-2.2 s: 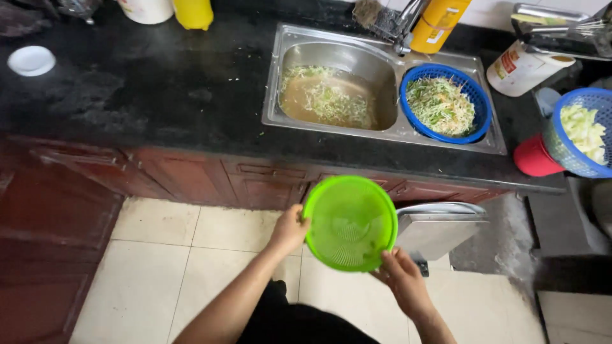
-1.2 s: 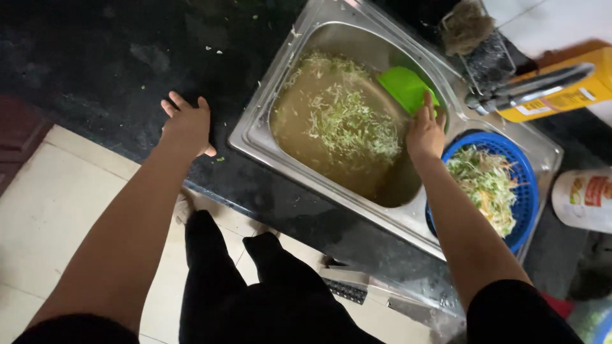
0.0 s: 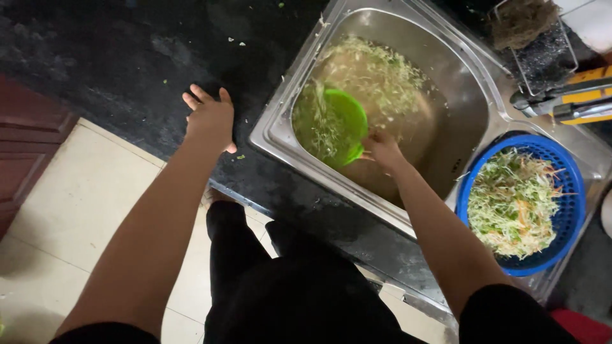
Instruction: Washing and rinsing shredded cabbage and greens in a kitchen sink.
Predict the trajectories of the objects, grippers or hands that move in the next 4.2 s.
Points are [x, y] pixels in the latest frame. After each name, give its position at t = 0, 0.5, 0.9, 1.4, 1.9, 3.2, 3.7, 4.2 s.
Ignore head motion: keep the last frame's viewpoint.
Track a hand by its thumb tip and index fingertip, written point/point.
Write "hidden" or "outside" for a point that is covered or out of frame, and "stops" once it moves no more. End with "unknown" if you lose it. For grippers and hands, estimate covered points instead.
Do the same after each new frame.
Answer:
small green plastic strainer: [333, 127] [359, 117] [384, 169] [394, 123] [400, 96] [339, 116] [417, 105] [373, 138]
small batch of shredded cabbage: [325, 126] [353, 115] [380, 110] [404, 106] [404, 87] [335, 111] [415, 97] [372, 140]
right hand: [363, 139]/[361, 135] [393, 149]/[387, 143] [417, 170]/[408, 170] [410, 140]/[404, 138] [416, 130]/[406, 124] [365, 141]/[361, 139] [430, 152]/[431, 141] [394, 157]/[404, 149]

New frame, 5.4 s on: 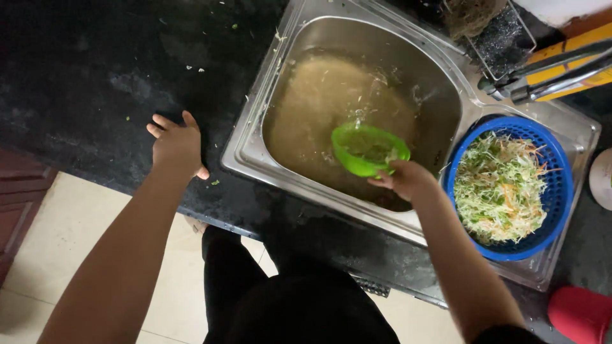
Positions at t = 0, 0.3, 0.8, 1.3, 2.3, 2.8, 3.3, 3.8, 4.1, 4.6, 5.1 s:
small green plastic strainer: [369, 150] [370, 118] [365, 92] [412, 100] [339, 83] [332, 146] [392, 123] [403, 115] [429, 98] [380, 149] [375, 168]
small batch of shredded cabbage: [373, 150] [372, 110] [361, 93] [412, 100] [336, 83] [369, 104] [398, 123] [397, 117] [426, 94] [385, 156] [371, 164]
right hand: [389, 162]/[382, 160] [387, 124]/[383, 123] [383, 125]/[377, 122] [422, 125]/[440, 121] [359, 120]/[358, 112] [357, 171]/[339, 171] [400, 140]/[387, 139] [404, 151]/[404, 136] [447, 130]/[461, 104] [410, 141]/[392, 122] [409, 165]/[402, 152]

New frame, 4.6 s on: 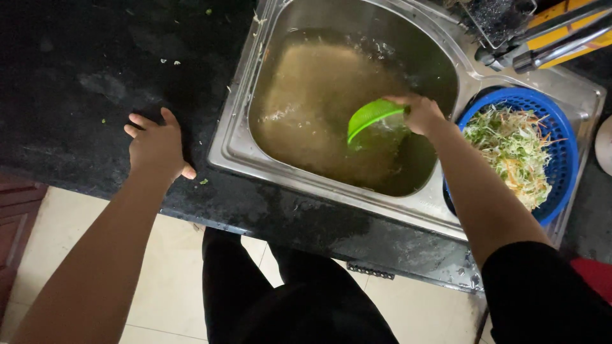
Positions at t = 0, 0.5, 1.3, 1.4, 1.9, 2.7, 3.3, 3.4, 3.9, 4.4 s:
small green plastic strainer: [377, 128] [373, 148] [399, 98] [386, 89] [325, 69] [416, 102] [330, 129] [336, 122] [387, 120] [396, 93]
small batch of shredded cabbage: [382, 136] [369, 145] [401, 99] [387, 87] [325, 68] [416, 101] [327, 126] [331, 119] [384, 121] [399, 94]
left hand: [193, 177]/[162, 106] [192, 176]/[161, 108] [191, 182]/[160, 113] [193, 182]/[161, 114] [194, 187]/[167, 118] [198, 180]/[169, 111] [199, 179]/[169, 109] [200, 179]/[170, 109] [195, 180]/[166, 111] [197, 186]/[165, 116]
right hand: [409, 117]/[388, 98] [409, 143]/[402, 129] [404, 114]/[404, 120] [385, 101]/[402, 112] [334, 101]/[338, 92] [420, 120]/[454, 104] [358, 153]/[357, 137] [362, 150]/[359, 132] [393, 156]/[405, 127] [395, 108]/[423, 113]

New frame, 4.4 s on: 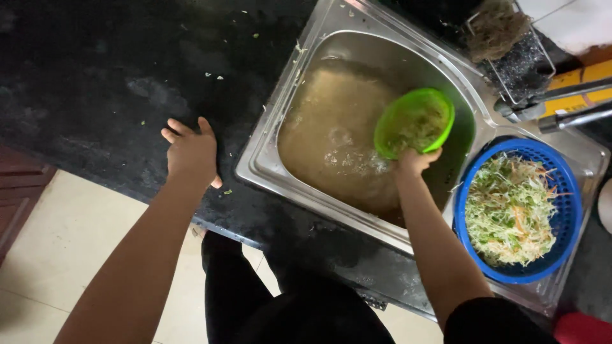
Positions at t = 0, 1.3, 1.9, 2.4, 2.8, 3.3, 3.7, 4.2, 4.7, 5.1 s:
small green plastic strainer: [414, 123] [358, 131] [358, 140] [376, 124] [402, 135] [428, 127] [371, 135] [407, 160] [470, 193] outside
small batch of shredded cabbage: [417, 124] [359, 121] [362, 140] [382, 124] [412, 134] [426, 124] [371, 135] [404, 155] [443, 174] outside
left hand: [217, 187]/[198, 116] [219, 187]/[202, 118] [221, 184]/[203, 114] [218, 184]/[201, 114] [220, 183]/[203, 113] [218, 181]/[202, 111] [218, 178]/[199, 108] [220, 181]/[199, 109] [215, 180]/[194, 111] [208, 180]/[185, 109]
right hand: [412, 137]/[438, 145] [368, 160]/[360, 161] [371, 164]/[363, 167] [380, 159]/[365, 153] [398, 155]/[388, 151] [420, 156]/[417, 151] [375, 165]/[364, 159] [400, 177]/[395, 171] [483, 209]/[471, 181] outside

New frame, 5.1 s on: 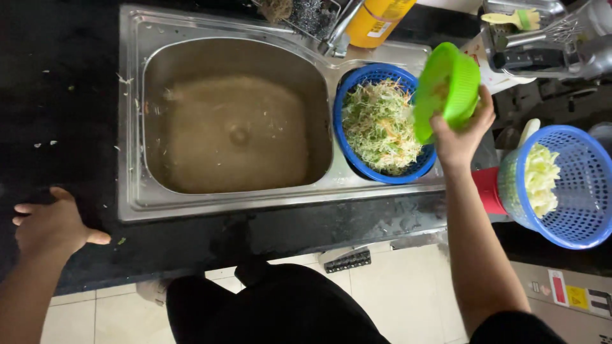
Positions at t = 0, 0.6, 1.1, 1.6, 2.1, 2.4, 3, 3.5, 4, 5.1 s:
small green plastic strainer: [447, 92] [460, 99] [460, 102] [401, 120] [359, 141] stops
small batch of shredded cabbage: [440, 94] [377, 113] stops
left hand: [109, 241]/[51, 185] [107, 243]/[45, 191] [104, 249]/[42, 202] [119, 241]/[57, 189] [121, 249]/[65, 194] [124, 249]/[76, 192] [122, 249]/[75, 191] [124, 247]/[77, 189] [129, 245]/[83, 187] [109, 243]/[61, 191]
right hand: [438, 113]/[476, 93] [451, 130]/[479, 101] [463, 133]/[491, 103] [380, 138]/[400, 123] [249, 161]/[246, 156] [260, 140]/[269, 137] [264, 130]/[269, 129] [277, 131]/[286, 123] [185, 96]/[185, 99] [242, 181]/[232, 168]

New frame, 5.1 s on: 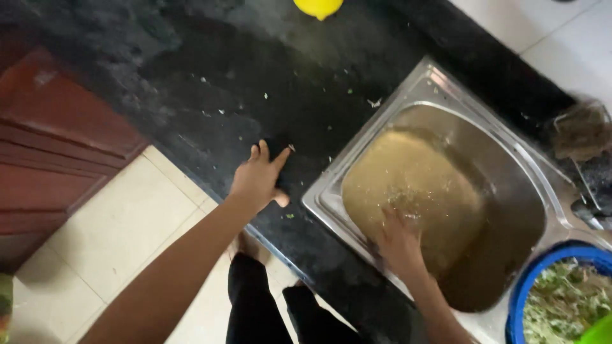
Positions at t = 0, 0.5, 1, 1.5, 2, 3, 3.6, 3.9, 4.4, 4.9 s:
round metal sink drain stopper: [402, 201] [402, 201] [402, 201] [402, 201] [402, 201] [402, 201] [419, 202] [411, 229] [559, 230] [556, 211]
left hand: [273, 205]/[279, 147] [263, 132]/[240, 87] [329, 148]/[319, 122] [440, 152]/[434, 123] [306, 212]/[297, 172] [389, 191]/[378, 198] [405, 222]/[399, 219] [426, 227]/[403, 213] [426, 240]/[416, 219] [425, 241]/[421, 226]
right hand: [383, 236]/[383, 218] [423, 274]/[420, 266] [419, 260]/[417, 253] [420, 258]/[415, 259] [426, 266]/[415, 271] [426, 233]/[412, 228] [413, 205]/[415, 199] [422, 235]/[420, 227] [546, 233]/[548, 229] [563, 210]/[552, 204]

